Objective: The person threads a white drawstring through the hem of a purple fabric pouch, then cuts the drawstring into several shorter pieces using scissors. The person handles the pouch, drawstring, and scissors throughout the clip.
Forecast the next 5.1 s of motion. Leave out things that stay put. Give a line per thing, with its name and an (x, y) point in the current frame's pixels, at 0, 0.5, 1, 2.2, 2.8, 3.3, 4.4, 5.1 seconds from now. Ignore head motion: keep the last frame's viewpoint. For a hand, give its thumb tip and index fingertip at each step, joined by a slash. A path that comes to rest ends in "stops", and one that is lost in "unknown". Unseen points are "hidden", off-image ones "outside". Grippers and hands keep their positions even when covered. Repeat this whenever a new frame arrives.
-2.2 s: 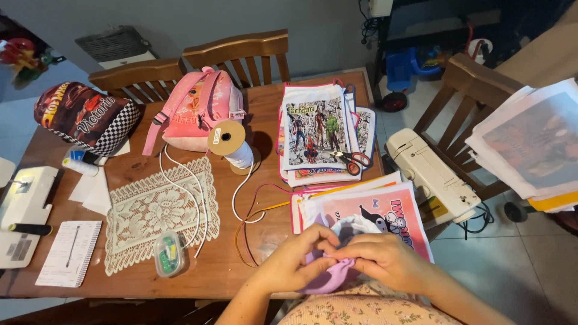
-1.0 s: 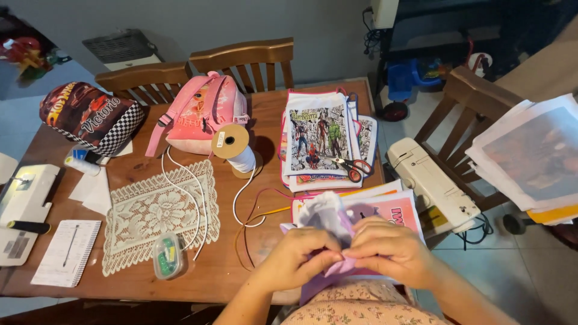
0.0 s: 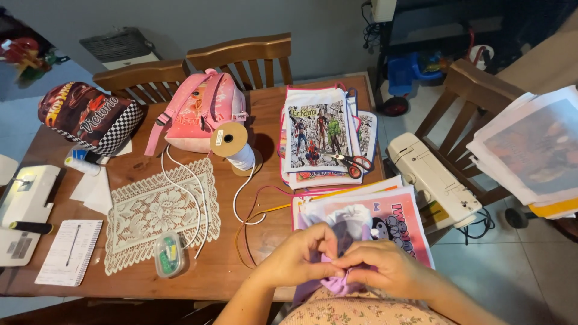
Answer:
purple fabric pouch with printed front: (339, 253) (343, 253) (341, 254) (343, 255) (346, 259) (350, 249) (365, 230) (372, 207)
white pouch drawstring: hidden hidden hidden hidden (334, 261) (348, 234) (293, 204) (310, 233)
left hand: (342, 276)/(331, 254) (346, 267)/(336, 240) (346, 261)/(338, 244) (342, 255)/(335, 252) (338, 239)/(339, 242) (340, 232)/(342, 230) (251, 203)/(255, 204) (275, 231)/(277, 232)
right hand: (346, 278)/(338, 264) (355, 267)/(341, 256) (359, 260)/(345, 251) (355, 264)/(339, 241) (368, 249)/(357, 242) (371, 243)/(362, 235) (404, 223)/(412, 215) (410, 250)/(401, 241)

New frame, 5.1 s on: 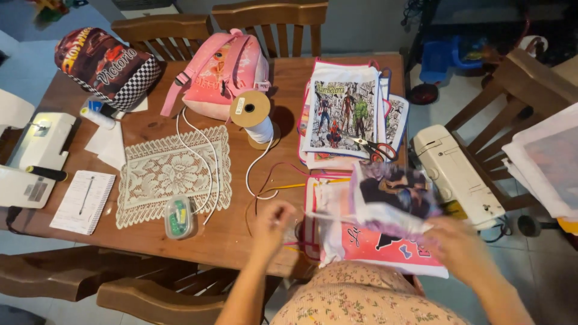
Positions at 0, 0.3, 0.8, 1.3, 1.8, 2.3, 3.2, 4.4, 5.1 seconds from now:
purple fabric pouch with printed front: (393, 199) (394, 205) (397, 206) (397, 208) (397, 208) (394, 206) (394, 203) (385, 207) (378, 206)
white pouch drawstring: (325, 217) (349, 245) (350, 243) (351, 245) (357, 244) (345, 225) (374, 229) (383, 238) (432, 245)
left hand: (291, 210)/(293, 212) (348, 230)/(347, 239) (346, 229)/(346, 234) (351, 227)/(351, 228) (329, 216)/(327, 214) (339, 211)/(338, 206) (371, 230)/(378, 224) (386, 240)/(381, 244) (404, 252)/(413, 250)
right hand: (426, 248)/(418, 238) (351, 243)/(347, 233) (357, 235)/(350, 228) (348, 239)/(353, 241) (365, 240)/(365, 232) (371, 245)/(370, 243) (372, 229)/(376, 227) (391, 254)/(388, 221) (476, 257)/(461, 238)

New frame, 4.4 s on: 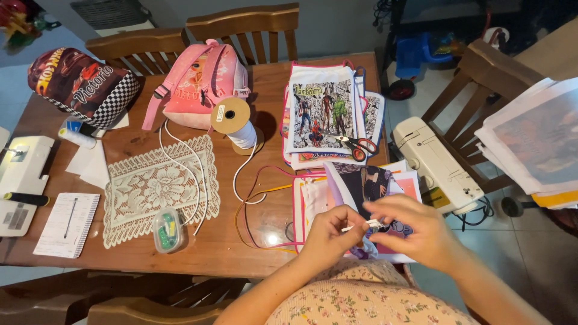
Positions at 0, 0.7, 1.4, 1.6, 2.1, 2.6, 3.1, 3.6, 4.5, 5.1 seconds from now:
purple fabric pouch with printed front: (363, 194) (354, 193) (282, 247) (284, 247) (289, 242) (287, 240) (289, 236) (288, 240) (293, 230) (289, 238)
white pouch drawstring: (363, 225) (408, 225) (386, 245) (362, 217) (344, 222) (341, 217) (350, 227) (335, 225) (342, 230) (336, 227)
left hand: (367, 226)/(362, 231) (381, 234)/(390, 231) (364, 265)/(365, 263) (359, 215)/(363, 218) (348, 230)/(348, 225) (340, 219)/(339, 216) (348, 227)/(352, 218) (335, 230)/(338, 223) (342, 229)/(347, 224) (340, 233)/(339, 229)
right hand: (373, 239)/(366, 207) (450, 233)/(435, 217) (410, 236)/(408, 221) (364, 237)/(357, 230) (355, 224)/(349, 214) (349, 221)/(346, 214) (353, 224)/(352, 226) (350, 227)/(354, 219) (352, 228)/(354, 227) (351, 229)/(353, 226)

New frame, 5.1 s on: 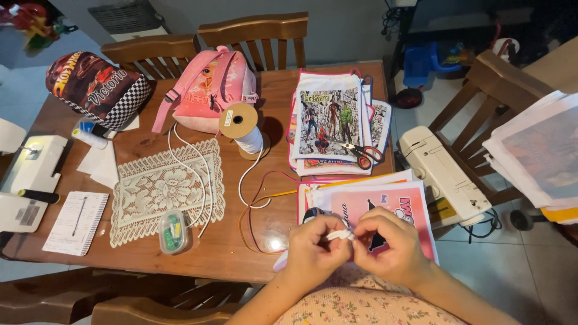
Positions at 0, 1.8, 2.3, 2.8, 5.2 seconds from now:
purple fabric pouch with printed front: (294, 244) hidden hidden (299, 266) (309, 260)
white pouch drawstring: (340, 235) hidden hidden (416, 271) hidden

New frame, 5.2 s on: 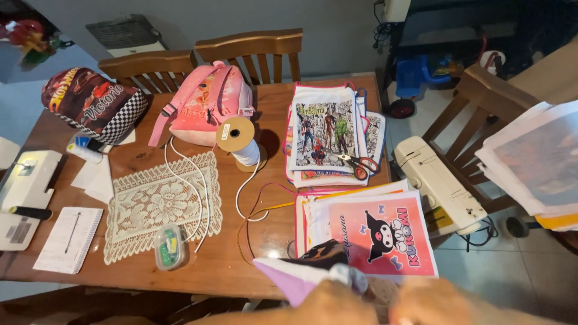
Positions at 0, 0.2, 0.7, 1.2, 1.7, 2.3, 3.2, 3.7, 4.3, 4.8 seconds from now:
purple fabric pouch with printed front: (307, 271) (321, 267) (382, 250) (398, 253) (423, 249) (398, 199) (354, 214) (350, 217) (322, 209) (322, 209)
cut length of white cord: (203, 181) (203, 181) (203, 181) (203, 181) (203, 181) (203, 181) (203, 181) (203, 181) (198, 177) (177, 186)
left hand: (366, 323)/outside (342, 282)/(351, 283) (321, 275)/(312, 259) (318, 214)/(319, 214) (349, 234)/(345, 229) (327, 187)/(330, 171) (308, 223)/(310, 223) (276, 225)/(268, 235) (199, 240)/(197, 237) (203, 241)/(204, 224)
right hand: outside (355, 272)/(364, 266) (425, 260)/(442, 240) (451, 318)/(466, 304) (503, 298)/(519, 284) (368, 244)/(378, 240) (344, 253)/(343, 244) (340, 257)/(335, 255) (350, 175)/(352, 170) (267, 216)/(264, 209)

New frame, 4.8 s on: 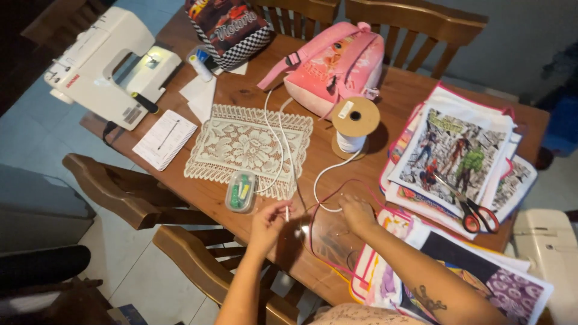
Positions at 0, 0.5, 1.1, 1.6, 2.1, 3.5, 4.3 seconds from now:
cut length of white cord: (289, 158) (286, 162) (292, 165) (292, 162) (297, 170) (293, 157) (316, 181)
left hand: (283, 217)/(291, 202) (320, 221)/(322, 215) (342, 199)/(340, 201) (337, 205)/(336, 204) (337, 216)/(336, 216) (329, 190)/(333, 185) (345, 209)/(348, 201)
right hand: (340, 213)/(340, 204) (353, 221)/(351, 213) (374, 235)/(369, 234) (365, 255)/(357, 243) (352, 178)/(360, 182) (346, 79)/(342, 78) (343, 222)/(354, 224)

